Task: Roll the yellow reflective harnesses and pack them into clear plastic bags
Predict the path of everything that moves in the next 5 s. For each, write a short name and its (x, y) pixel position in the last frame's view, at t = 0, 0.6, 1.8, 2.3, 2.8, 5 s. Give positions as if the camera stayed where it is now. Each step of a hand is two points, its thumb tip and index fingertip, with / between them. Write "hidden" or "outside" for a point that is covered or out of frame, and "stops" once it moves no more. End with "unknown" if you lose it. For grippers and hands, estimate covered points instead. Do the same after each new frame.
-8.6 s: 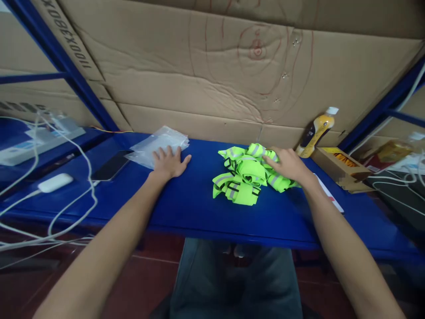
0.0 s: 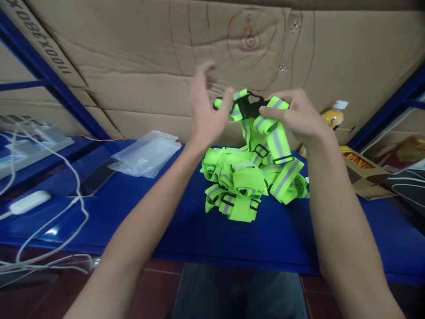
yellow reflective harness with black buckle: (260, 127) (270, 129) hidden (244, 111) (267, 133) (247, 133)
left hand: (235, 92)/(223, 74) (256, 127)/(265, 113) unknown

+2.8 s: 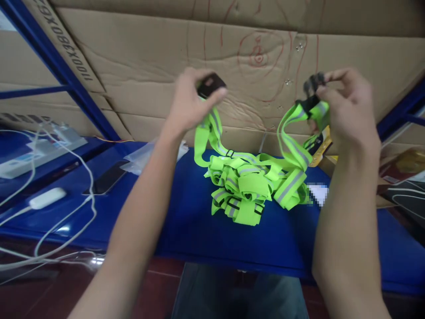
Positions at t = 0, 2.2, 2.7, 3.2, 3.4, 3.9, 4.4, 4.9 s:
yellow reflective harness with black buckle: (272, 142) (254, 142) (247, 133) (251, 136) (247, 135) (245, 136) (248, 133) (242, 130)
left hand: (222, 94)/(216, 93) (254, 116)/(235, 134) (246, 118)/(239, 114) (259, 118)/(248, 136) (255, 125)/(242, 139) (248, 146)/(245, 137) (250, 115)/(242, 132) (252, 129)/(244, 120)
right hand: (314, 85)/(325, 81) (264, 131)/(263, 135) (248, 147)/(244, 114) (249, 140)/(256, 137) (247, 131)/(245, 130) (246, 143)/(243, 133) (253, 131)/(247, 128) (244, 147)/(245, 134)

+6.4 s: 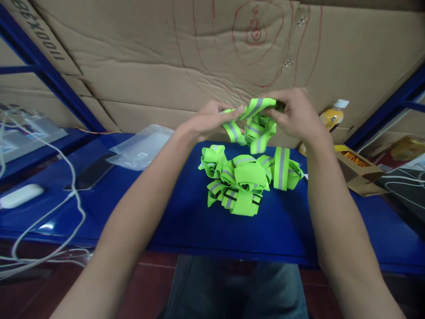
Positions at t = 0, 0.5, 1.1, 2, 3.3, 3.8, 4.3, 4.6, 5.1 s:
yellow reflective harness with black buckle: (251, 122) (234, 113) (237, 118) (240, 121) (240, 115) (246, 114) (244, 109) (239, 110) (242, 112)
left hand: (251, 107)/(246, 115) (233, 106)/(233, 95) (240, 85)/(231, 109) unknown
right hand: (255, 114)/(253, 114) (237, 121)/(235, 92) (238, 123)/(246, 119) (238, 127)/(236, 107) (243, 127)/(228, 101) (248, 130)/(245, 109) (240, 132)/(245, 103) (239, 127)/(231, 96) (234, 133)/(236, 101)

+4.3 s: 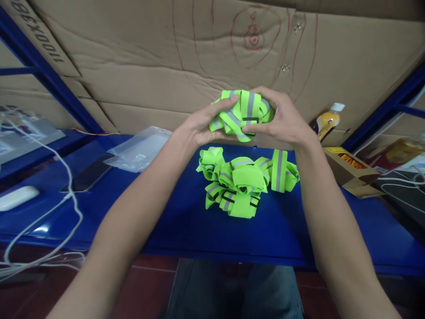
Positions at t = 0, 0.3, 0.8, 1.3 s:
left hand: (240, 89)/(243, 104) (236, 84)/(244, 104) (245, 101)/(243, 106) (245, 89)/(250, 114)
right hand: (239, 135)/(243, 107) (237, 130)/(229, 100) (232, 136)/(235, 105) (224, 141)/(230, 111)

